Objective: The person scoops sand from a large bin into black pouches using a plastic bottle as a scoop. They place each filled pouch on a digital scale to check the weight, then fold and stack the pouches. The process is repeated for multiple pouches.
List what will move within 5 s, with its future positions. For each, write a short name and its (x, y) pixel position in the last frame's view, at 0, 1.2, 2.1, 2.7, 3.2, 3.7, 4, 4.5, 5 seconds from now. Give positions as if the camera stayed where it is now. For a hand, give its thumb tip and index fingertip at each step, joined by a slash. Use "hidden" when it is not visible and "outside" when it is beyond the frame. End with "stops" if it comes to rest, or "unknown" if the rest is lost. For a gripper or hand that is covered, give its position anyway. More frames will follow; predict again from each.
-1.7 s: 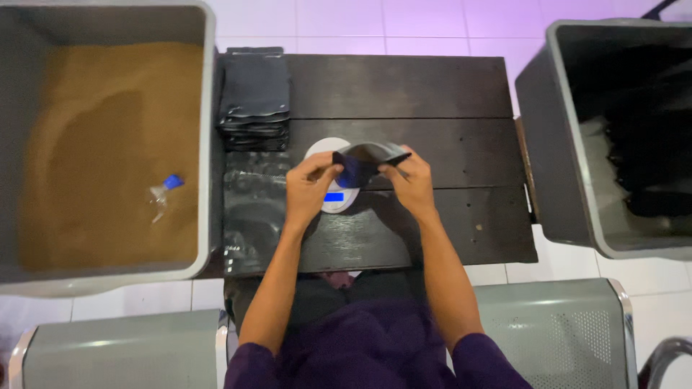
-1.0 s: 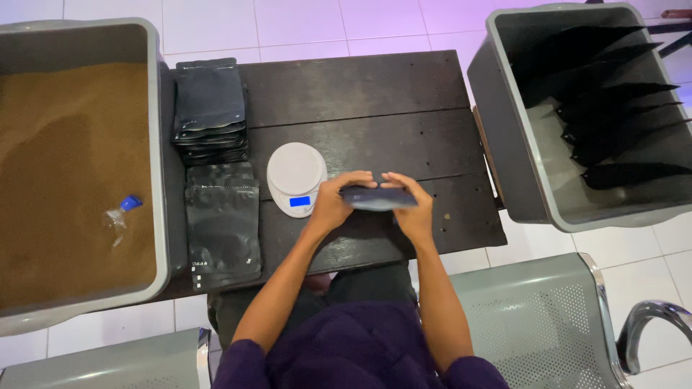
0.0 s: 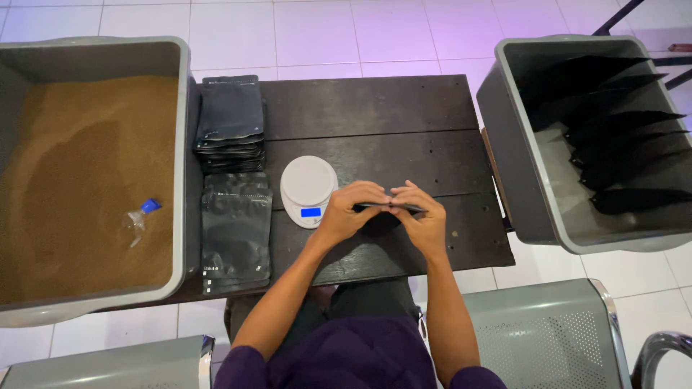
black stand-up pouch: (387, 209) (396, 214) (621, 113) (580, 116) hidden hidden hidden hidden hidden
black stand-up pouch: (237, 237) (237, 237) (237, 237) (237, 237) (237, 237) (237, 237) (237, 237) (237, 237) (205, 237)
left hand: (389, 203)/(388, 201) (387, 225)/(393, 201) (598, 127)/(627, 107) (556, 129)/(556, 120) (590, 134)/(583, 95) (285, 212)/(282, 200) (233, 276)/(225, 261) (233, 292)/(234, 278) (236, 274)/(247, 270)
right hand: (386, 206)/(392, 202) (404, 219)/(432, 179) (601, 134)/(651, 102) (540, 148)/(553, 132) (551, 147)/(560, 158) (349, 214)/(340, 188) (235, 280)/(217, 233) (227, 260)/(215, 248) (215, 263)/(210, 266)

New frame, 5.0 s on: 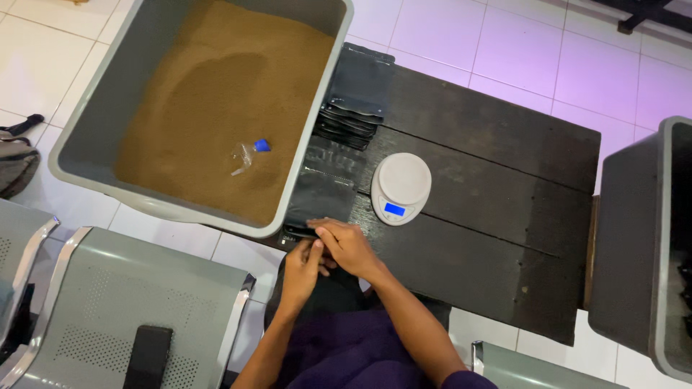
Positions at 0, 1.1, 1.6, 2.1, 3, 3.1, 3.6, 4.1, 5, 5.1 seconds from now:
black stand-up pouch: (321, 203) (363, 211) (435, 170) (433, 177) (394, 159) (401, 163) (429, 147) (464, 187) (447, 179) (439, 177)
left hand: (319, 241)/(326, 240) (351, 210)/(352, 218) (438, 217)/(402, 157) (455, 225)/(450, 156) (444, 189)/(457, 144) (439, 187)/(456, 147) (465, 187)/(461, 159) (503, 244)/(503, 240) (433, 141)/(426, 130) (426, 141)/(420, 146)
right hand: (316, 228)/(309, 228) (394, 301)/(379, 251) (472, 210)/(469, 191) (445, 235)/(456, 205) (444, 184)/(451, 180) (460, 186)/(456, 181) (472, 195)/(483, 181) (459, 239)/(468, 226) (447, 230)/(454, 202) (443, 220)/(445, 197)

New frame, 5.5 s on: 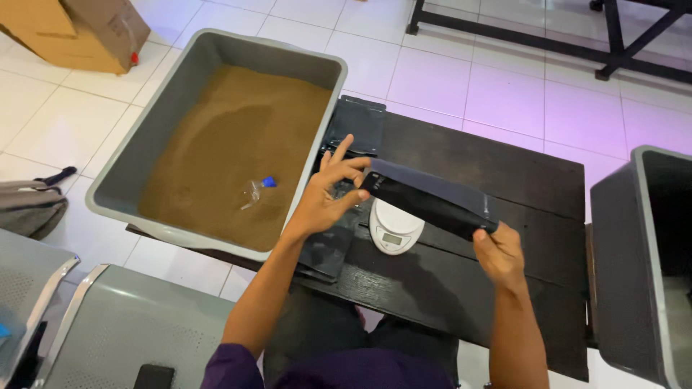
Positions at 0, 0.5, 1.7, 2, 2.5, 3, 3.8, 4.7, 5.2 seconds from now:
black stand-up pouch: (429, 199) (415, 194) (174, 143) (173, 140) (171, 139) (168, 138) (178, 140) (204, 143) (170, 136)
cut plastic bottle scoop with blue cap: (256, 190) (256, 190) (253, 194) (251, 194) (245, 181) (252, 188) (268, 181) (194, 105) (241, 193)
left hand: (371, 194)/(358, 190) (343, 203)/(335, 201) (207, 155)/(141, 118) (204, 155)/(144, 116) (200, 152)/(141, 114) (197, 149)/(139, 113) (209, 154)/(153, 112) (226, 167)/(189, 122) (197, 144)/(136, 111)
right hand: (483, 238)/(471, 231) (469, 229)/(458, 225) (257, 188)/(271, 181) (257, 194)/(271, 183) (262, 184)/(231, 166) (255, 191)/(242, 167) (272, 193)/(274, 171) (212, 119)/(203, 91) (250, 205)/(245, 190)

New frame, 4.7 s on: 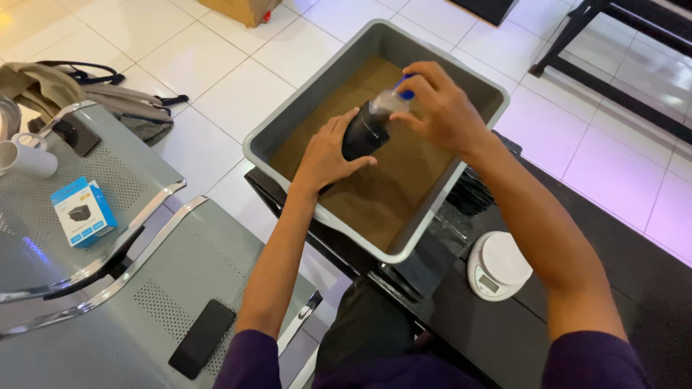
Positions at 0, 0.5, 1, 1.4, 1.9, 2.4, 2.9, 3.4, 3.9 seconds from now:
black stand-up pouch: (364, 133) (343, 117) (362, 133) (365, 140) (348, 123) (367, 137) (368, 139) (354, 131) (363, 137)
cut plastic bottle scoop with blue cap: (390, 100) (360, 185) (427, 108) (387, 107) (365, 192) (429, 123) (415, 86) (362, 200) (423, 113)
left hand: (375, 162)/(359, 109) (363, 133)/(325, 86) (376, 161)/(356, 99) (380, 166)/(354, 98) (369, 136)/(324, 84) (381, 164)/(356, 98) (381, 164)/(360, 100) (378, 145)/(335, 84) (376, 157)/(353, 97)
right hand: (392, 117)/(403, 90) (364, 198)/(362, 182) (433, 105)/(444, 93) (389, 122)/(401, 94) (371, 210)/(369, 191) (436, 119)/(446, 107) (415, 102)/(431, 73) (368, 216)/(369, 199) (431, 110)/(442, 96)

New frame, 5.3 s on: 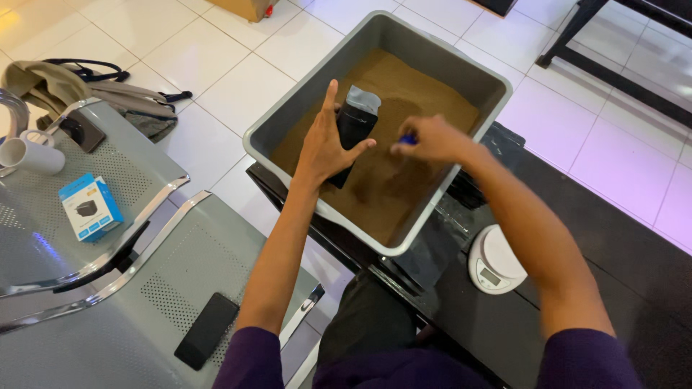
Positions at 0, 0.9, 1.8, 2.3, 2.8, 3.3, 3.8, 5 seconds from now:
black stand-up pouch: (356, 126) (359, 138) (486, 148) (590, 325) (576, 332) (585, 313) (527, 249) (528, 248)
cut plastic bottle scoop with blue cap: (391, 153) (407, 50) (376, 200) stops
left hand: (378, 142)/(330, 78) (380, 155)/(346, 90) (523, 185)/(468, 102) (573, 306)/(608, 286) (557, 314)/(568, 312) (558, 293)/(571, 289) (494, 240)/(509, 223) (474, 219)/(480, 208)
right hand: (398, 157)/(403, 143) (404, 64)/(425, 32) (473, 189)/(477, 192) (591, 341)/(596, 344) (577, 348)/(583, 346) (581, 329)/(589, 335) (542, 267)/(556, 260) (551, 280)/(558, 271)

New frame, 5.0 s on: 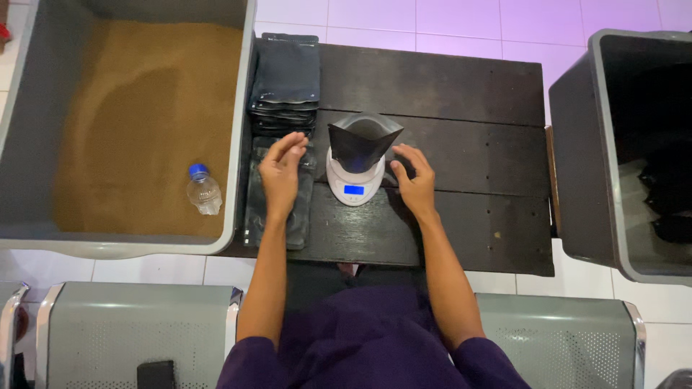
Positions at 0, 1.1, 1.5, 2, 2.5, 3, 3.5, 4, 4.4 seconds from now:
black stand-up pouch: (360, 144) (39, 161) (50, 158) (38, 157) (64, 144) (125, 134) (128, 137) (120, 133) (95, 134)
cut plastic bottle scoop with blue cap: (203, 189) (203, 189) (211, 203) (174, 138) (163, 134) (87, 41) (136, 96) (169, 133) (168, 192)
left hand: (298, 148)/(296, 134) (99, 156)/outside (90, 162)/outside (85, 158)/outside (106, 156)/outside (153, 163)/(69, 120) (157, 164)/(71, 121) (153, 162)/(64, 122) (136, 153)/(26, 128)
right hand: (392, 159)/(393, 148) (185, 176)/(161, 157) (205, 194)/(197, 184) (182, 144)/(180, 117) (169, 136)/(190, 124) (90, 31)/(113, 15) unknown

